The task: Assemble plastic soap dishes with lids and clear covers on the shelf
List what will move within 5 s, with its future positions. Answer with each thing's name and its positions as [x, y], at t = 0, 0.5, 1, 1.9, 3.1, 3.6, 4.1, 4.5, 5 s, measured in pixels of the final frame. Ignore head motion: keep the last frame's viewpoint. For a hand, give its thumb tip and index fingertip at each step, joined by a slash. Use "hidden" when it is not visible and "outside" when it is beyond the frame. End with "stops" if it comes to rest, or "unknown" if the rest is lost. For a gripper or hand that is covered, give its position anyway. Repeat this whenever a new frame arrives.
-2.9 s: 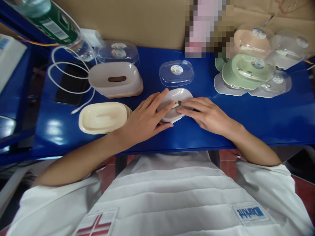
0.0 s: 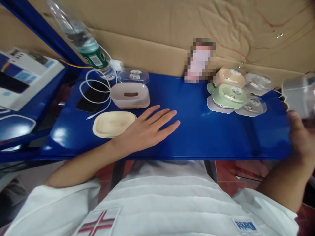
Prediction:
lavender slotted soap dish: [130, 94] [130, 94] [130, 94] [130, 94] [176, 111] [179, 108] [171, 119] [174, 121] [174, 120]
peach slotted soap dish: [132, 106] [132, 106] [132, 106] hidden hidden [153, 97] [137, 110] [133, 105] [136, 104]
cream oval tray: [114, 124] [117, 124] [165, 122] [165, 110] [132, 131] stops
cream oval tray: hidden hidden hidden [168, 126] [166, 146] stops
left hand: [164, 130]/[179, 124] [117, 142]/[118, 118] [160, 133]/[169, 122] [165, 120]/[163, 114] [171, 124]/[176, 115] [152, 110]/[152, 87] [132, 120]/[132, 110] [130, 114]/[130, 102] [135, 102]/[136, 101]

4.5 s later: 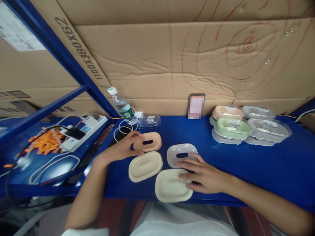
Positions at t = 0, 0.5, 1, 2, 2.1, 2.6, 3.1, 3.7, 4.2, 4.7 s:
lavender slotted soap dish: [182, 155] [182, 154] [189, 149] [176, 124] [174, 122] [171, 121] [171, 121] [173, 133] [169, 147] [170, 148]
peach slotted soap dish: [148, 142] [150, 142] [150, 144] [151, 143] [151, 142] [161, 138] [170, 143] [175, 154] [175, 154] [171, 178]
cream oval tray: [145, 167] [145, 167] [145, 167] [145, 167] [145, 167] [145, 167] [147, 170] [129, 160] stops
cream oval tray: [174, 186] [174, 186] [184, 166] [175, 126] [173, 122] [171, 121] [171, 121] [173, 134] [170, 148] [170, 149]
clear cover with sticker: [150, 120] [150, 120] [150, 120] [150, 120] [150, 120] [150, 120] [150, 120] [150, 121] [160, 132] [162, 131]
clear cover with sticker: [150, 123] [150, 123] [150, 123] [150, 123] [150, 123] [150, 123] [150, 123] [150, 124] [160, 134] [161, 134]
left hand: [145, 151]/[146, 140] [149, 141]/[150, 140] [177, 178]/[180, 176] [156, 144]/[156, 141] [158, 148]/[158, 143] [165, 148]/[167, 146] [153, 176]/[160, 160] [149, 129]/[151, 121] [159, 137]/[161, 133] [159, 137]/[159, 128]
right hand: [187, 186]/[179, 179] [188, 176]/[180, 166] [194, 160]/[188, 152] [181, 131]/[176, 129] [180, 129]/[174, 125] [170, 151]/[166, 143] [176, 139]/[172, 135] [179, 142]/[174, 138] [178, 146]/[171, 140] [163, 195]/[161, 186]

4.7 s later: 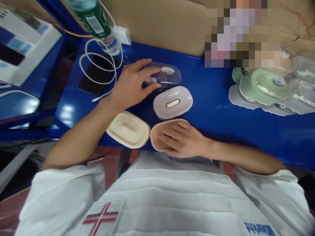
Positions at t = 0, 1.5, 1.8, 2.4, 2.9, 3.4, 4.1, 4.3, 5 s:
lavender slotted soap dish: [173, 103] [200, 108] [191, 111] [188, 112] [187, 111] [189, 101] [184, 60] stops
peach slotted soap dish: [170, 134] [150, 86] [148, 80] [148, 80] [148, 80] [148, 80] [176, 116] [177, 112] [186, 107]
cream oval tray: [128, 129] [128, 129] [128, 129] [128, 129] [128, 129] [128, 129] [128, 129] [119, 109] [186, 108]
cream oval tray: [173, 104] [200, 108] [190, 112] [186, 112] [186, 111] [189, 102] [184, 61] stops
clear cover with sticker: [163, 75] [203, 104] [194, 108] [190, 109] [189, 108] [190, 98] [186, 54] stops
clear cover with sticker: [163, 79] [144, 57] stops
left hand: [159, 84]/[160, 69] [147, 108]/[152, 98] [181, 125]/[192, 105] [182, 129]/[181, 117] [179, 126]/[177, 115] [174, 112]/[179, 97] [161, 129]/[173, 119] [118, 129]/[125, 111] [174, 120]/[177, 117]
right hand: [162, 150]/[158, 141] [209, 122]/[217, 101] [203, 126]/[202, 109] [201, 126]/[198, 110] [196, 126]/[192, 110] [200, 117]/[197, 99] [189, 135]/[182, 121] [192, 131]/[185, 124] [200, 124]/[194, 116]

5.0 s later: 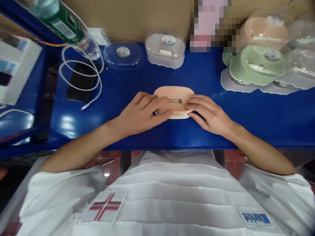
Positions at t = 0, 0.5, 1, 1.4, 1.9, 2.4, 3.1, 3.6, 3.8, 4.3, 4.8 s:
lavender slotted soap dish: [165, 52] [165, 52] [165, 52] [165, 52] [165, 52] [165, 52] [165, 52] [165, 52] [164, 50] [170, 76] [161, 72]
peach slotted soap dish: [174, 102] [170, 105] [168, 104] [169, 107] [168, 108] [170, 105] [150, 83] [134, 65] [128, 71] [121, 89] [121, 89]
cream oval tray: [174, 103] [170, 106] [169, 104] [170, 107] [168, 108] [170, 106] [149, 84] [134, 66] [127, 71] [119, 89] [119, 89]
cream oval tray: [165, 52] [165, 52] [165, 52] [165, 52] [165, 52] [165, 52] [165, 52] [165, 52] [163, 51] [169, 76] [161, 73]
clear cover with sticker: [165, 45] [165, 45] [165, 45] [165, 45] [165, 45] [165, 45] [165, 45] [165, 45] [164, 43] [170, 71] [160, 67]
clear cover with sticker: [124, 55] [124, 55] [122, 55] [142, 85] [168, 103] [172, 102] [152, 78] [136, 60] [132, 65] [124, 61] [125, 59]
left hand: [163, 117]/[167, 114] [161, 119]/[166, 112] [143, 88]/[146, 72] [147, 101]/[146, 77] [164, 117]/[163, 96] [162, 119]/[170, 104] [143, 96]/[146, 76] [131, 79]/[120, 54] [137, 81]/[123, 62] [123, 76]/[115, 63] [124, 68]/[127, 61]
right hand: [189, 117]/[182, 109] [186, 120]/[175, 113] [185, 123]/[176, 113] [186, 122]/[178, 114] [184, 122]/[176, 105] [186, 121]/[182, 107] [185, 117]/[178, 103] [182, 110]/[174, 101] [168, 76]/[160, 59] [171, 84]/[162, 70] [158, 83]/[154, 65]

